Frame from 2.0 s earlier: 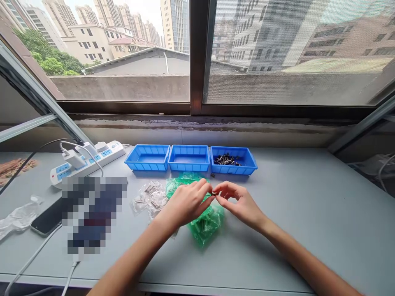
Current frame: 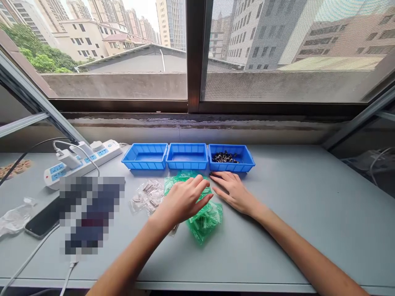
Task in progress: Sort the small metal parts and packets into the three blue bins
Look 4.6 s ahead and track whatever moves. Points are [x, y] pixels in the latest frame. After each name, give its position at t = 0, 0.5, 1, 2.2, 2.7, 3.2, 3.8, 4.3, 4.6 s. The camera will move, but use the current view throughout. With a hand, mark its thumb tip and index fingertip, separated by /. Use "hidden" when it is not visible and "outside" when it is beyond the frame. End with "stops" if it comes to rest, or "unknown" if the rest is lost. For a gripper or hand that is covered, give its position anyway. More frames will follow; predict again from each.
small black metal part: [215, 180] [217, 184] [212, 193] [214, 190] [214, 193] [213, 194] [231, 171] hidden hidden
left hand: [210, 194]/[204, 191] [207, 195]/[202, 193] [209, 195]/[205, 195] [205, 189]/[211, 189] [204, 189]/[208, 192] [212, 194]/[206, 194] [205, 186]/[200, 183] [196, 185]/[190, 185] [194, 182]/[189, 184]
right hand: [214, 187]/[207, 179] [220, 184]/[216, 187] [213, 196]/[213, 194] [210, 194]/[207, 190] [211, 194]/[208, 198] [211, 193]/[208, 196] [229, 170]/[226, 169] [233, 171]/[230, 164] [207, 215]/[199, 206]

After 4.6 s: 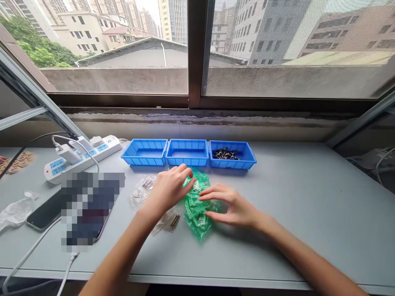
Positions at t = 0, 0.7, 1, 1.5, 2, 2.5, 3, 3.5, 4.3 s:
green packet of metal parts: hidden [209, 183] [184, 173] [178, 160] [191, 147] [187, 151] stops
green packet of metal parts: hidden hidden hidden hidden hidden hidden [198, 182] [195, 176] [185, 159]
left hand: [193, 179]/[188, 181] [204, 185]/[198, 187] [181, 169]/[180, 161] [174, 165]/[173, 163] [165, 159]/[169, 157] [175, 163]/[178, 165] [177, 165]/[181, 168] [179, 165]/[182, 167] [181, 163]/[179, 165]
right hand: [206, 211]/[198, 203] [213, 169]/[215, 174] [192, 170]/[194, 172] [183, 166]/[180, 156] [201, 147]/[201, 134] [202, 189]/[193, 171] [201, 187]/[200, 183] [199, 183]/[198, 174] [189, 167]/[189, 158]

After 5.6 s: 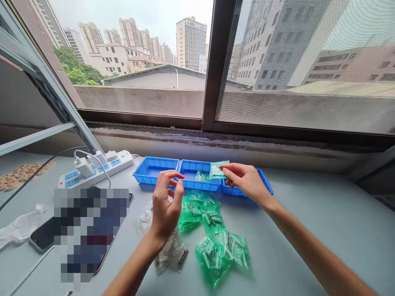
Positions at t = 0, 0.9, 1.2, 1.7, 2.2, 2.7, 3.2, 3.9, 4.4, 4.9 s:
green packet of metal parts: [218, 170] [206, 177] hidden hidden hidden hidden hidden hidden hidden hidden
green packet of metal parts: hidden [199, 204] [200, 184] [199, 188] [208, 179] [208, 173] [206, 178] [206, 178] hidden hidden
green packet of metal parts: hidden hidden hidden hidden hidden hidden [198, 211] [196, 213] [210, 183] [203, 190]
left hand: [180, 181]/[185, 180] [185, 184]/[189, 184] [200, 190]/[190, 177] [193, 188]/[192, 189] [193, 183]/[192, 186] [190, 183]/[189, 180] [181, 180]/[181, 177] [183, 183]/[184, 179] [195, 185]/[189, 179] [193, 188]/[193, 189]
right hand: [221, 170]/[216, 171] [206, 199]/[197, 197] [210, 182]/[206, 183] [211, 189]/[209, 200] [214, 177]/[213, 161] [216, 174]/[211, 168] [196, 227]/[185, 203] [191, 224]/[184, 208] [214, 175]/[206, 178] [211, 192]/[212, 201]

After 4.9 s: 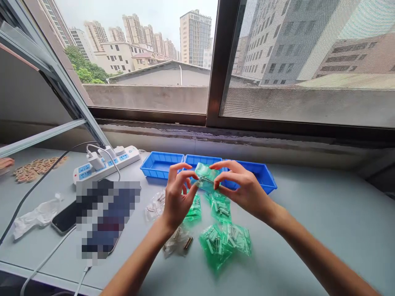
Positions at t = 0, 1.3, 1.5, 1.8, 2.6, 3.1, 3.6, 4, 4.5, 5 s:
green packet of metal parts: [207, 178] [201, 170] [201, 171] [201, 171] [201, 171] hidden hidden hidden hidden hidden
green packet of metal parts: [193, 207] [193, 207] [193, 207] [193, 207] [195, 213] [207, 177] [206, 184] [203, 177] [196, 172] [182, 177]
left hand: [198, 179]/[197, 180] [181, 171]/[178, 166] [183, 172]/[181, 166] [181, 172]/[180, 167] [188, 173]/[189, 170] [207, 182]/[202, 182] [200, 178]/[195, 181] [197, 174]/[194, 186] [185, 176]/[191, 185] [156, 165]/[164, 171]
right hand: [214, 182]/[215, 191] [205, 184]/[202, 174] [200, 189]/[198, 175] [189, 217]/[182, 199] [192, 220]/[190, 210] [207, 180]/[206, 179] [216, 179]/[210, 187] [208, 178]/[209, 170] [212, 162]/[210, 161] [197, 169]/[193, 169]

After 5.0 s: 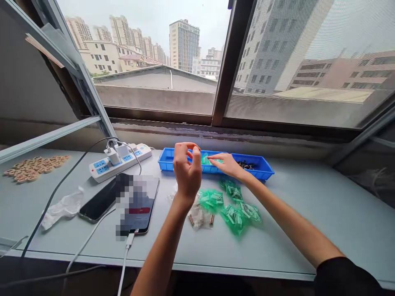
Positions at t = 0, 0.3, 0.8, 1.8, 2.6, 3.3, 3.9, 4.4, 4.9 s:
green packet of metal parts: [233, 192] [233, 192] [233, 188] [206, 201] [205, 195] [230, 157] [219, 157] stops
left hand: [194, 147]/[199, 152] [204, 152]/[207, 158] [217, 161]/[217, 169] [197, 208]/[197, 208] [192, 207]/[193, 197] [194, 208]/[199, 210] [194, 209]/[202, 212] [197, 208]/[203, 212] [211, 186]/[204, 179]
right hand: [210, 159]/[205, 160] [221, 176]/[219, 174] [232, 191]/[232, 184] [208, 212]/[209, 205] [211, 194]/[207, 201] [231, 160]/[236, 153] [224, 160]/[221, 161] [224, 182]/[228, 177] [218, 179]/[220, 178]

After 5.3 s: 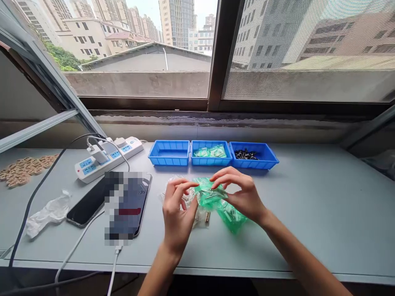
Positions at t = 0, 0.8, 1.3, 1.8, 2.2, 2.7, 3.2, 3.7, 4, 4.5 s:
green packet of metal parts: [210, 190] [220, 166] [221, 154] [200, 152] stops
green packet of metal parts: [207, 196] [207, 196] [207, 196] [207, 196] [207, 196] [208, 195] [205, 189] [201, 193] [203, 191] [202, 187]
left hand: [195, 191]/[199, 186] [191, 189]/[195, 187] [188, 194]/[193, 192] [190, 198]/[197, 197] [191, 198]/[197, 197] [191, 197]/[198, 197] [194, 195]/[193, 186] [193, 194]/[194, 195] [192, 194]/[195, 190] [193, 193]/[196, 193]
right hand: [211, 187]/[211, 191] [226, 162]/[228, 156] [225, 159]/[223, 150] [198, 155]/[197, 149] [201, 156]/[201, 155] [209, 202]/[205, 180] [203, 195]/[201, 182] [201, 203]/[197, 189] [210, 188]/[206, 194] [211, 187]/[207, 188]

